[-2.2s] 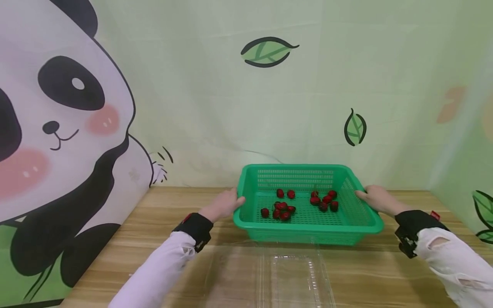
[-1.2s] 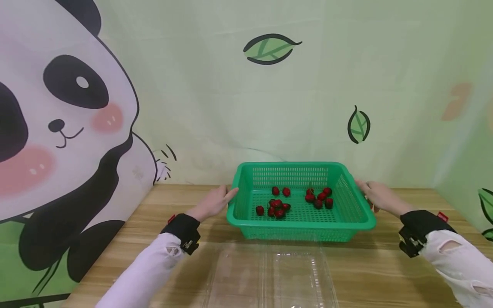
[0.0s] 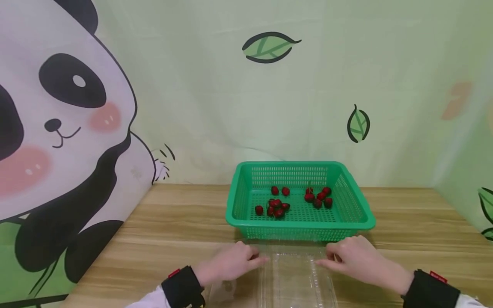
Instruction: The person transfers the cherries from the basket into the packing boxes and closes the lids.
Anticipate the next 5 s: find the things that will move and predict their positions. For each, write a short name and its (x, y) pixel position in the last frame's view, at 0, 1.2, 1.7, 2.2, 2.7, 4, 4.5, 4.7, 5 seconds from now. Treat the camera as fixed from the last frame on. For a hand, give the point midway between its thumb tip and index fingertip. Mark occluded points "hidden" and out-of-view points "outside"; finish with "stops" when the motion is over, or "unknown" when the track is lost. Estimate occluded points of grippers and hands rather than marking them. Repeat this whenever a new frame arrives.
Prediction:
left hand: (255, 253) (261, 246) (249, 217) (230, 194) (234, 188) stops
right hand: (316, 255) (324, 248) (338, 215) (354, 192) (347, 191) (346, 177) (314, 161) (306, 160) (295, 161)

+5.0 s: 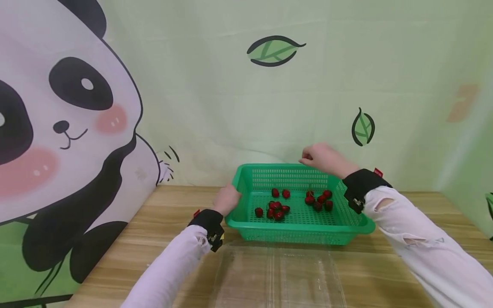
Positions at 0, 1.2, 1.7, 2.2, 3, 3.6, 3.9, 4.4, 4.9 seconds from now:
tight bunch of red cherries: (311, 200) (311, 200) (311, 200) (310, 201) (306, 200) (305, 192) (305, 188) (304, 186) (302, 184)
right hand: (294, 163) (300, 179) (304, 181) (304, 184) (302, 182) (303, 176) (304, 173) (304, 173) (302, 177)

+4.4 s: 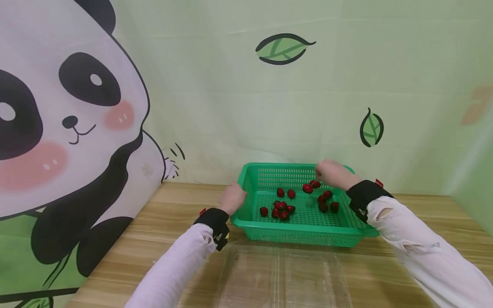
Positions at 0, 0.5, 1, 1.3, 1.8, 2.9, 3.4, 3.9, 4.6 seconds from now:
tight bunch of red cherries: (311, 187) (308, 184) (306, 186) (304, 189) (297, 206) (292, 245) (293, 251) stops
right hand: (311, 173) (309, 178) (309, 181) (309, 184) (305, 199) (300, 234) (300, 240) (301, 242) (302, 245)

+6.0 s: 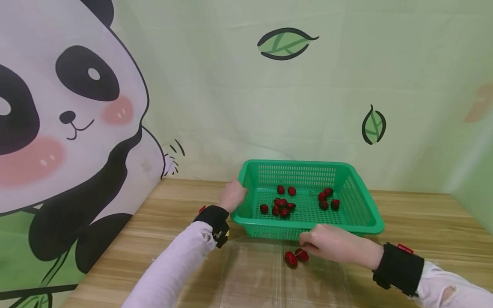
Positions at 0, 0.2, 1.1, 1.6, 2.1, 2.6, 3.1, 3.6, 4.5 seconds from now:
right hand: (295, 242) (295, 244) (292, 239) (298, 215) (304, 190) (305, 171) (305, 163) (303, 169) (300, 180)

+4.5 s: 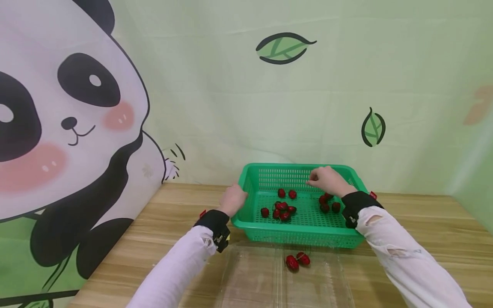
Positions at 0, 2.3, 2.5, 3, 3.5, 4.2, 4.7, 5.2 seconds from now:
right hand: (300, 182) (307, 197) (308, 199) (309, 201) (310, 194) (310, 189) stops

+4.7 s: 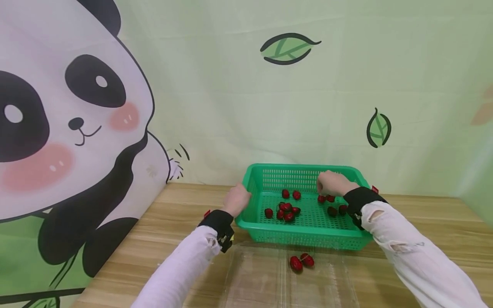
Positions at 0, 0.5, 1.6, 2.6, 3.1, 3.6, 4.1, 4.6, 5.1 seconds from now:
pair of red cherries on stems: (326, 198) (325, 199) (323, 191) (317, 192) (316, 201) (318, 214) (322, 227) (325, 240) (325, 253)
right hand: (313, 190) (312, 187) (311, 181) (308, 184) (309, 191) (311, 202) (316, 211) (318, 222) (317, 235)

